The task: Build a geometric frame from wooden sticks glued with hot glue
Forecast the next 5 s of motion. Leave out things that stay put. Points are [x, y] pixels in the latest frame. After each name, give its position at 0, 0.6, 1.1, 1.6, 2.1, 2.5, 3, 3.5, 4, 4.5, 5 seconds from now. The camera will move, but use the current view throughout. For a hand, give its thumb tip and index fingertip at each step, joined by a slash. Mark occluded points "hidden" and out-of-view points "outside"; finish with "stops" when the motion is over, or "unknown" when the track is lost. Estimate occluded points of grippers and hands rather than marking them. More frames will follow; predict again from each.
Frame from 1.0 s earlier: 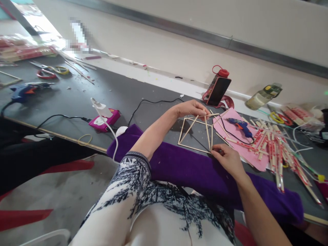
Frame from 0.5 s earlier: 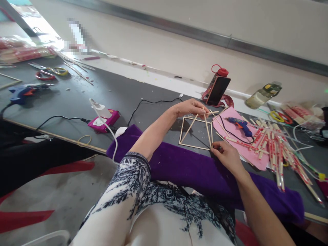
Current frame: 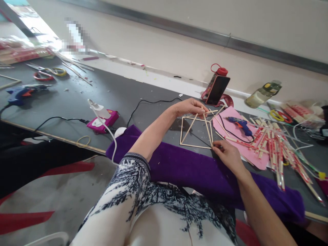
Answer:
left hand: [205, 114]/[209, 115] [206, 114]/[209, 115] [206, 113]/[209, 115] [206, 110]/[207, 117] [203, 119]/[210, 116] [205, 119]/[209, 118] [208, 120]/[210, 119] stops
right hand: [213, 147]/[212, 146] [209, 139]/[210, 136] [198, 129]/[196, 128] [204, 130]/[202, 130] [209, 130]/[207, 130] [211, 129]/[209, 130] [210, 130]/[209, 130] [210, 129]/[209, 129] [211, 129]/[210, 128] [195, 129]/[193, 129] [196, 129]/[194, 134]

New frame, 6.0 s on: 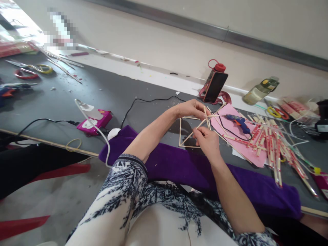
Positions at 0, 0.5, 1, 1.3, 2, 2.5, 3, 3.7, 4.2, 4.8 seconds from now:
right hand: [195, 129]/[193, 135] [194, 129]/[192, 134] [194, 129]/[192, 135] [194, 129]/[192, 134] [194, 129]/[192, 134] [194, 129]/[192, 134] [193, 130]/[191, 136] [191, 132]/[188, 136] [188, 134]/[186, 138] [188, 134]/[187, 137]

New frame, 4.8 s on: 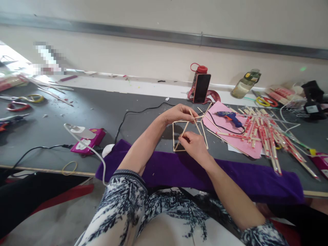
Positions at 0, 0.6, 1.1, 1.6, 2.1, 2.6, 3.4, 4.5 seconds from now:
right hand: [181, 138]/[180, 142] [181, 137]/[181, 142] [181, 137]/[180, 141] [180, 137]/[179, 139] [202, 134]/[200, 134] [192, 128]/[192, 128] [197, 126]/[196, 127] [198, 125]/[193, 111]

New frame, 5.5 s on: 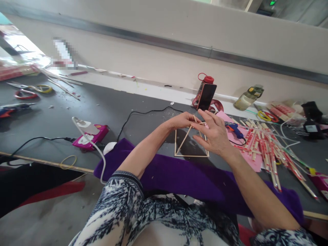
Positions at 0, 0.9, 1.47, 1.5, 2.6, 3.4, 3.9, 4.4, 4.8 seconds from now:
right hand: [195, 135]/[192, 124] [240, 135]/[239, 126] [239, 160]/[236, 157] [238, 160]/[235, 157] [225, 147]/[225, 148] [226, 152]/[222, 151] [219, 146]/[215, 144] [205, 141]/[204, 137] [208, 142]/[205, 140]

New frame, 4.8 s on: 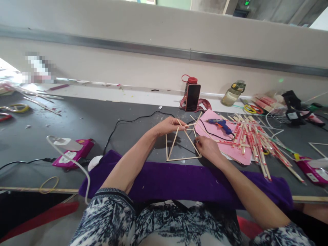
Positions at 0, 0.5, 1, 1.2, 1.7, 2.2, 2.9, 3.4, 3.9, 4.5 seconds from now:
single wooden stick: [208, 142] [208, 142] [209, 145] [211, 146] [210, 107] [212, 95] [220, 108] [217, 96] [206, 89] [241, 84]
left hand: [186, 130]/[188, 129] [186, 130]/[188, 129] [186, 129]/[188, 128] [185, 129]/[188, 128] [186, 130]/[188, 128] [186, 129]/[188, 128] [183, 126]/[186, 121] [179, 103]/[182, 99] [190, 98]/[190, 98] [132, 111]/[134, 108]
right hand: [199, 143]/[196, 140] [210, 139]/[208, 139] [222, 154]/[221, 155] [226, 152]/[226, 153] [214, 107]/[210, 108] [219, 101]/[215, 101] [223, 114]/[222, 113] [219, 105]/[218, 105] [209, 101]/[207, 101] [238, 97]/[237, 93]

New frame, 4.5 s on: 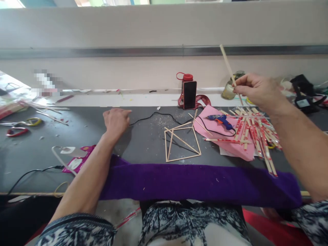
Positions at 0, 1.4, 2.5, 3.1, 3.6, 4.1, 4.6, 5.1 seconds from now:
single wooden stick: [233, 79] [132, 133] [209, 142] [223, 135] [220, 139] [215, 144] stops
left hand: [129, 116]/[132, 113] [112, 123]/[124, 130] [170, 156]/[171, 148] [165, 138]/[167, 137] [163, 134]/[165, 128] [168, 131]/[171, 128] [175, 124]/[177, 121] [180, 123]/[183, 119]

